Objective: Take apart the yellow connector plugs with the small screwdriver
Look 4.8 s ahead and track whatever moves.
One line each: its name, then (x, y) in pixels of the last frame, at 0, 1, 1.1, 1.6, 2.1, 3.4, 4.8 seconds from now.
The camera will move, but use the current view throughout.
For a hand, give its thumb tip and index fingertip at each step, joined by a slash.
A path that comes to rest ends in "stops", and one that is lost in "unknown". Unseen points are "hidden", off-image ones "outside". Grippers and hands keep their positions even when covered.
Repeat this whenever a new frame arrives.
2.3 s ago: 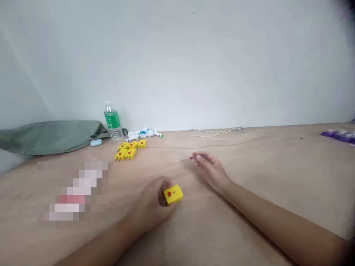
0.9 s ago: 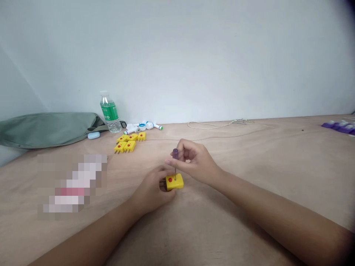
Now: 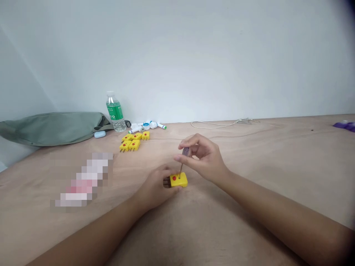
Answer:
small purple-handled screwdriver: (184, 159) (181, 155) (181, 156) (182, 154) (182, 154) (183, 155) (180, 173)
left hand: (180, 187)/(183, 175) (180, 187)/(183, 178) (179, 187)/(183, 177) (180, 187)/(183, 177) (179, 187)/(183, 175) (181, 188)/(186, 174) (179, 174)/(178, 175)
right hand: (177, 159)/(183, 150) (178, 150)/(181, 151) (180, 151)/(174, 151) (176, 153)/(189, 151) (179, 156)/(177, 146) (180, 162)/(181, 158) (186, 175)/(174, 176)

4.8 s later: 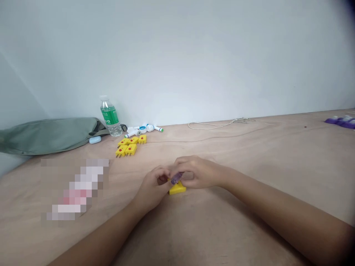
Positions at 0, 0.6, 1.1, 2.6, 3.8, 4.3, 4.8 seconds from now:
small purple-handled screwdriver: (177, 177) (199, 152) (216, 142) (181, 172) (201, 127) (195, 129) (210, 131)
yellow plug cover: hidden hidden hidden (180, 175) (194, 137) (192, 135) (191, 135)
left hand: (176, 178)/(176, 180) (180, 187)/(175, 178) (171, 197)/(175, 182) (174, 194)/(169, 182) stops
right hand: (183, 180)/(171, 181) (196, 159)/(194, 158) (211, 146)/(209, 144) (183, 182)/(174, 175) (196, 134)/(195, 129) (194, 138)/(191, 131) (207, 136)/(203, 132)

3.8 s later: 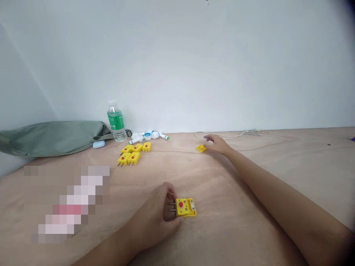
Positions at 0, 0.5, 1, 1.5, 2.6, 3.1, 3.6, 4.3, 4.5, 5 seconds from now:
yellow connector plug: (186, 207) (185, 207) (186, 207) (186, 209) (186, 207) (186, 207) (186, 228) (186, 224) (185, 220) (186, 221)
small purple-handled screwdriver: (210, 138) (203, 140) (220, 144) (219, 158) (208, 147) (205, 162) (208, 200) (193, 200) (189, 196) (189, 191)
left hand: (178, 219)/(177, 200) (177, 219)/(176, 201) (178, 219)/(177, 201) (177, 217)/(181, 203) (178, 219)/(181, 204) (176, 217)/(186, 203) (177, 241)/(195, 220) (190, 237)/(194, 217) (189, 229)/(191, 213) (187, 233)/(188, 223)
right hand: (204, 145)/(203, 140) (201, 149)/(199, 141) (218, 150)/(212, 144) (220, 162)/(213, 158) (203, 147)/(202, 145) (206, 156)/(200, 150) (208, 196)/(207, 196) (187, 204)/(190, 188) (180, 194)/(190, 190) (189, 184)/(179, 178)

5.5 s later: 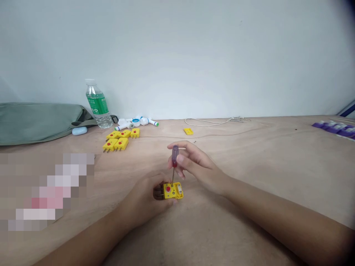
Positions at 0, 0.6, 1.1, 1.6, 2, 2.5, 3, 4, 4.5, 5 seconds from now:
small purple-handled screwdriver: (174, 163) (176, 167) (176, 169) (177, 166) (181, 166) (182, 165) (181, 163) (179, 165) (180, 166) (180, 162)
right hand: (175, 159)/(170, 151) (173, 173)/(178, 160) (180, 181)/(171, 156) (184, 157)/(177, 152) (177, 168)/(190, 159) (175, 169)/(189, 158) (177, 163)/(188, 158) (177, 168)/(183, 164) (177, 169)/(189, 163) (180, 160)/(174, 159)

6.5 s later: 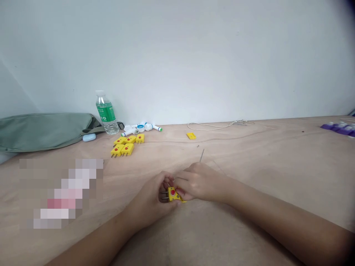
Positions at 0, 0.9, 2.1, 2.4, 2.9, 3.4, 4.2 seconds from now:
small purple-handled screwdriver: (200, 161) (214, 144) (185, 171) (185, 169) (183, 181) (180, 174) (180, 172)
left hand: (179, 202)/(178, 186) (179, 203)/(175, 184) (174, 203)/(180, 198) (174, 203)/(179, 197) (178, 202)/(181, 192) (179, 204)/(182, 194) (180, 203)/(185, 197)
right hand: (179, 186)/(176, 183) (206, 149)/(204, 150) (187, 170)/(185, 163) (184, 166)/(187, 156) (174, 188)/(185, 177) (180, 171)/(173, 167) (178, 171)/(168, 170)

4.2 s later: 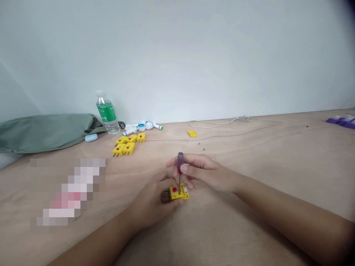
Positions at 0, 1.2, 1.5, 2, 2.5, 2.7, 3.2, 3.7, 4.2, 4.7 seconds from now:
small purple-handled screwdriver: (180, 169) (182, 178) (183, 175) (188, 174) (187, 174) (182, 170) (182, 172) (185, 172) (183, 168) (187, 161)
left hand: (182, 200)/(186, 194) (180, 199)/(184, 195) (181, 198)/(184, 193) (179, 199)/(181, 194) (179, 200)/(182, 195) (180, 200)/(184, 195) (179, 200)/(184, 192) (178, 200)/(181, 195) (178, 199)/(181, 195) (180, 192)/(181, 194)
right hand: (178, 169)/(169, 168) (184, 189)/(176, 167) (183, 173)/(176, 169) (182, 177)/(183, 166) (184, 175)/(192, 166) (186, 162)/(173, 160) (182, 170)/(187, 164) (178, 180)/(185, 168) (179, 166)/(172, 162) (183, 157)/(178, 153)

